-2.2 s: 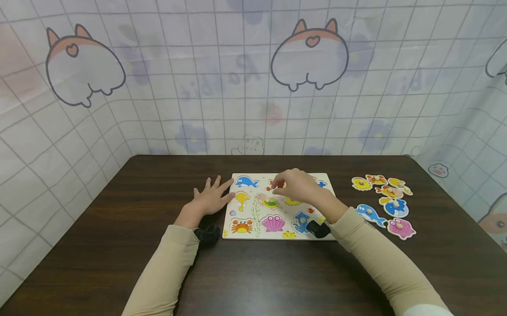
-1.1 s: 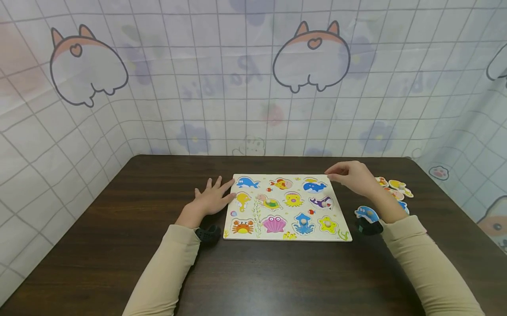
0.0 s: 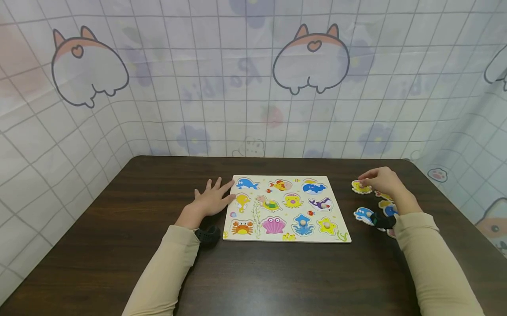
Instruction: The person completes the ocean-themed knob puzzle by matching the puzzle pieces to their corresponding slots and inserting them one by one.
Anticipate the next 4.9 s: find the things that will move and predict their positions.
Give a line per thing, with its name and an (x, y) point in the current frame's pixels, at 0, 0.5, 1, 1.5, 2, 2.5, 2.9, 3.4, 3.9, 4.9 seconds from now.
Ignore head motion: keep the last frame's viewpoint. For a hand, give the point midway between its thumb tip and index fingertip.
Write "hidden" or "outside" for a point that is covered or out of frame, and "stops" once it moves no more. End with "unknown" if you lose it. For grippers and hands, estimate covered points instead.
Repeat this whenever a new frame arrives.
yellow pufferfish puzzle piece: (361, 187) (361, 187) (361, 187) (358, 182) (349, 180) (335, 182) (321, 187) (304, 191) (296, 195) (292, 201)
right hand: (354, 181) (355, 184) (355, 185) (353, 180) (344, 178) (329, 180) (317, 184) (300, 188) (294, 193) (289, 198)

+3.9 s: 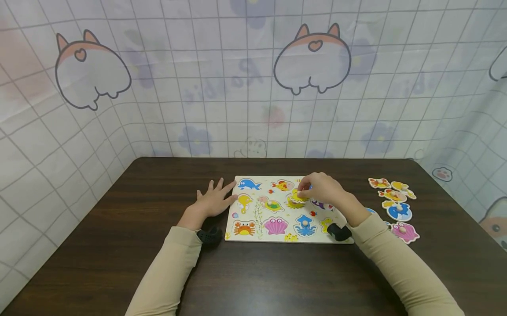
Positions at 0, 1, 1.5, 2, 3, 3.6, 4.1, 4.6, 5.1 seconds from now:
right hand: (296, 193) (292, 199) (291, 198) (291, 199) (298, 190) (322, 192) (341, 204) (360, 208) (367, 212)

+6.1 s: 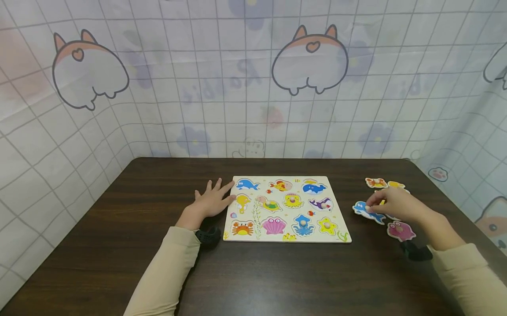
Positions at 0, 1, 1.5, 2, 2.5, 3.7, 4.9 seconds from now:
blue shark puzzle piece: (368, 211) (335, 196) (314, 189) (294, 185) (277, 183) (252, 181) (246, 183)
right hand: (361, 209) (330, 193) (310, 187) (291, 182) (276, 181) (251, 178) (245, 181)

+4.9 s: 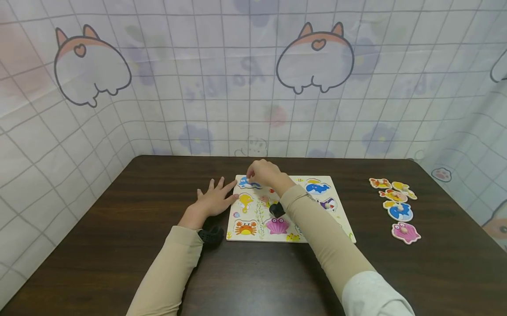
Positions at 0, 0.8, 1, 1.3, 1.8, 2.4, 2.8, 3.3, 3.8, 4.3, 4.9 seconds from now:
right hand: (247, 180) (248, 179) (250, 178) (253, 175) (267, 168) (299, 164) (323, 160) (349, 163) (370, 170) (376, 178) (377, 182)

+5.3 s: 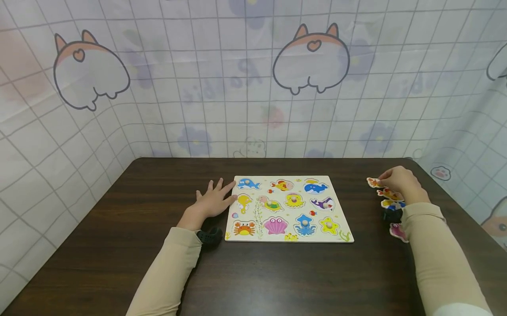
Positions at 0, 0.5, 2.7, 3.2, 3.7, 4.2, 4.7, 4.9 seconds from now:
orange crab puzzle piece: (377, 183) (374, 176) (315, 187) (297, 194) (275, 203) (259, 211) (248, 222) (244, 224)
right hand: (374, 182) (371, 176) (315, 187) (296, 193) (276, 203) (260, 210) (251, 219) (248, 222)

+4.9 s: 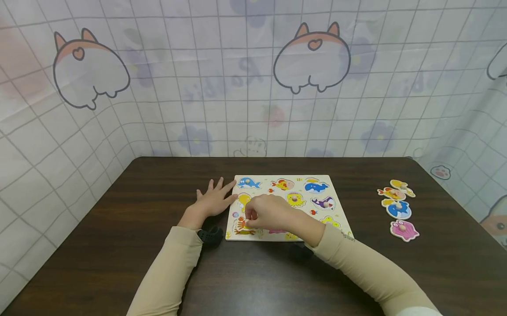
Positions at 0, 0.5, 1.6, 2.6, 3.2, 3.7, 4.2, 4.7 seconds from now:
right hand: (248, 222) (246, 224) (246, 222) (291, 190) (330, 178) (360, 175) (379, 182) (388, 190)

